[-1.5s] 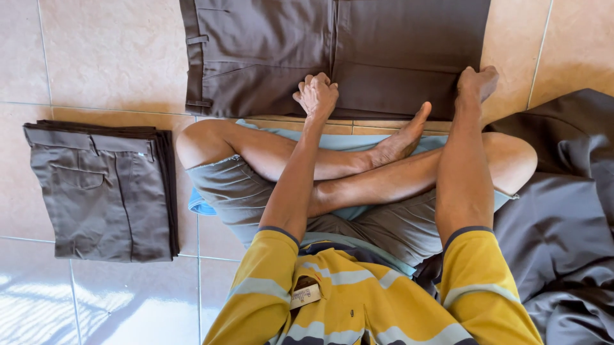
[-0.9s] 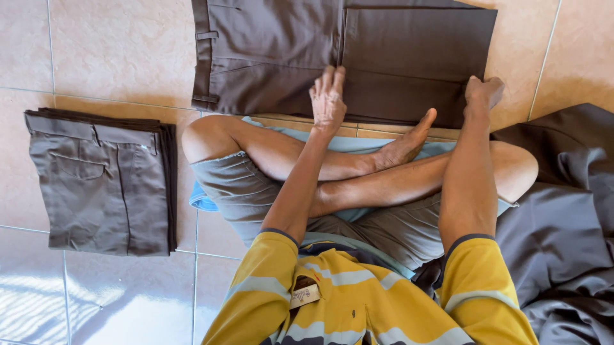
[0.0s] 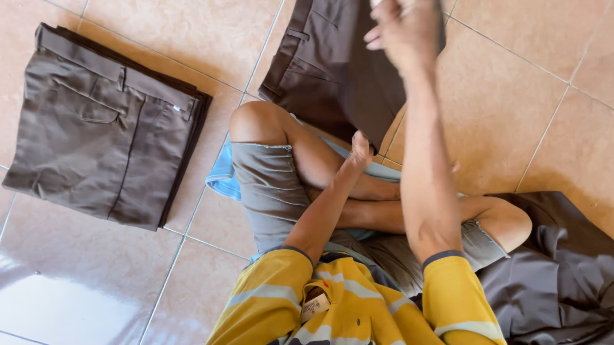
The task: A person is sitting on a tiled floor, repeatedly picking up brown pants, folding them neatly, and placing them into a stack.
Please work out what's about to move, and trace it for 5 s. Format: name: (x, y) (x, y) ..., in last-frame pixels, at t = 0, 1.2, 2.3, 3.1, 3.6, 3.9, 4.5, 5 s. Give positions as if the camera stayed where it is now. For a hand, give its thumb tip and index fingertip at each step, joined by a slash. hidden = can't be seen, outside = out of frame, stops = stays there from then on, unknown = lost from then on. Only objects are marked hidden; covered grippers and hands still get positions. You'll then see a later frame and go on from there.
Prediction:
brown pants: (350, 67) (378, 81) (381, 72) (382, 72) (384, 70) (384, 68) (388, 69) (397, 62)
left hand: (368, 125)/(373, 122) (365, 140)/(360, 107) (398, 142)/(384, 108) (404, 138)/(388, 102) (402, 136)/(389, 100) (345, 89)/(338, 80) (333, 82)/(313, 70) (366, 31)/outside
right hand: (383, 4)/(376, 11) (388, 126)/(405, 110) (408, 68)/(427, 55) (446, 39)/(475, 31) (420, 122)/(429, 129) (421, 123)/(428, 131) (404, 112)/(426, 98) (406, 108)/(426, 97)

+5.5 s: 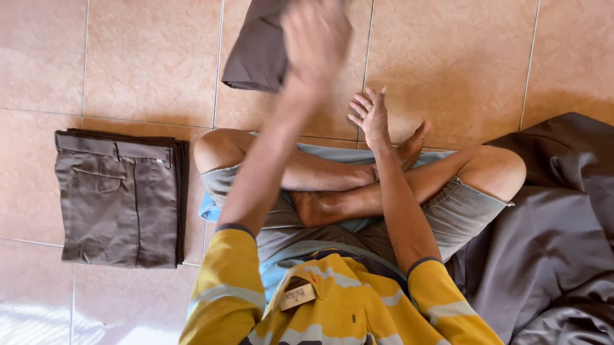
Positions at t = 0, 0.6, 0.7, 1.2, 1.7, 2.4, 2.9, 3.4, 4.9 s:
brown pants: (335, 67) (347, 71) (349, 69) (349, 70) (355, 66) (347, 64) (349, 60) (354, 69) (337, 76)
right hand: (387, 88)/(369, 87) (389, 88)/(409, 83) (399, 89)/(416, 88) (404, 104)/(405, 112) (410, 95)/(423, 83) (323, 130)/(325, 106) (324, 127)/(324, 103) (325, 126)/(327, 102) (374, 100)/(395, 81)

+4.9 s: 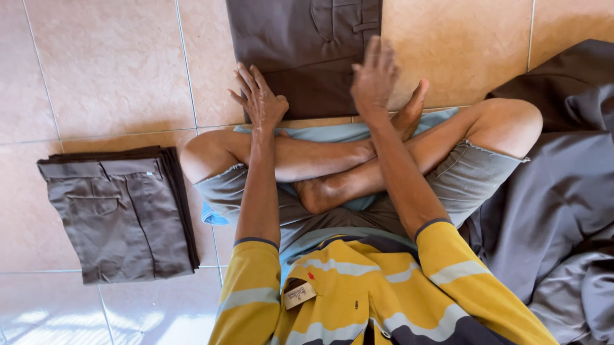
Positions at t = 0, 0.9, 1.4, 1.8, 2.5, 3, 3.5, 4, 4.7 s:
left hand: (278, 103)/(253, 67) (285, 99)/(270, 60) (287, 98)/(271, 58) (260, 72)/(237, 62) (277, 68)/(250, 50) (283, 73)/(257, 52) (253, 72)/(236, 66) (255, 71)/(240, 67) (268, 73)/(237, 69)
right hand: (352, 68)/(373, 42) (367, 73)/(364, 50) (363, 56)/(381, 38) (372, 57)/(381, 59) (342, 64)/(366, 35) (339, 71)/(356, 45) (372, 56)/(381, 58) (373, 55)/(383, 58) (374, 44)/(398, 31)

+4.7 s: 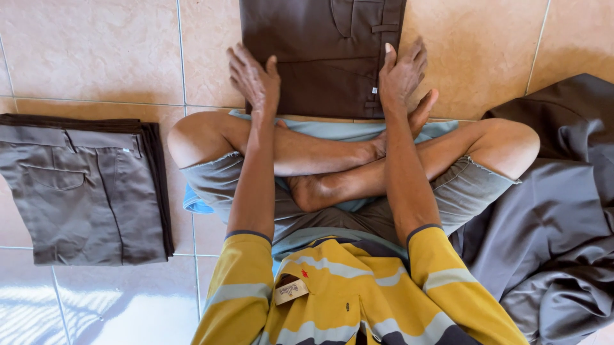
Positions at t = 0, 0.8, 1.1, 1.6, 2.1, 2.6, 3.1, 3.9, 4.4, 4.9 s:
brown pants: (322, 48) (325, 48) (325, 44) (329, 46) (332, 47) (336, 32) (328, 36) (264, 20) (66, 158) (111, 171)
left hand: (273, 57)/(240, 48) (321, 87)/(282, 47) (302, 69)/(276, 46) (263, 55)/(241, 42) (266, 51)/(244, 47) (265, 51)/(252, 43) (267, 51)/(244, 41) (144, 101)/(124, 101) outside (99, 256)/(105, 260)
right hand: (388, 45)/(415, 36) (356, 55)/(384, 30) (367, 53)/(397, 35) (369, 53)/(396, 47) (375, 47)/(398, 46) (377, 36)/(388, 35) (377, 36)/(395, 33) outside outside (104, 148)/(97, 129)

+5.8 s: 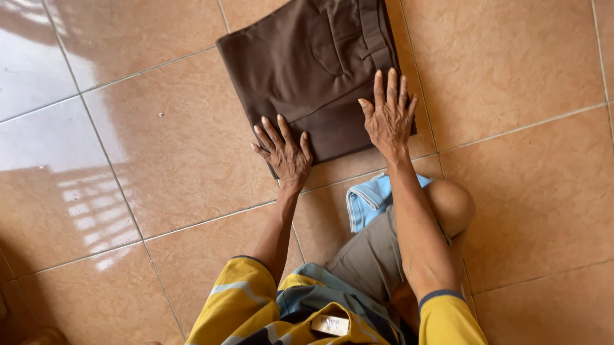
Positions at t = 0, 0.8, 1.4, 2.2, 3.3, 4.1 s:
brown pants: (312, 77) (332, 104) stops
left hand: (304, 132)/(278, 116) (403, 147)/(367, 113) outside outside outside outside
right hand: (360, 98)/(378, 71) (488, 149)/(542, 139) outside outside outside outside

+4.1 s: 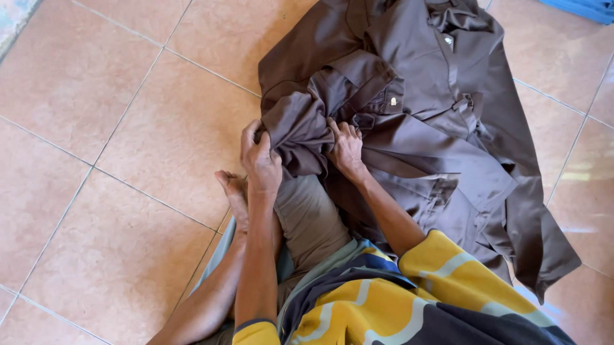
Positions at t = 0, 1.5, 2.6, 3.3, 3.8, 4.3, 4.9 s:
brown pants: (341, 120) (111, 298) (93, 314) (100, 315) (116, 270) (117, 266) (118, 262)
left hand: (266, 144)/(271, 139) (193, 284)/(176, 283) (200, 265)/(188, 254) (169, 283)/(129, 319) (147, 280)/(133, 296) unknown
right hand: (325, 144)/(329, 118) (221, 208)/(226, 198) (156, 233)/(132, 228) (189, 233)/(205, 223) (184, 194)/(176, 157) (190, 149)/(188, 138) (180, 182)/(196, 178)

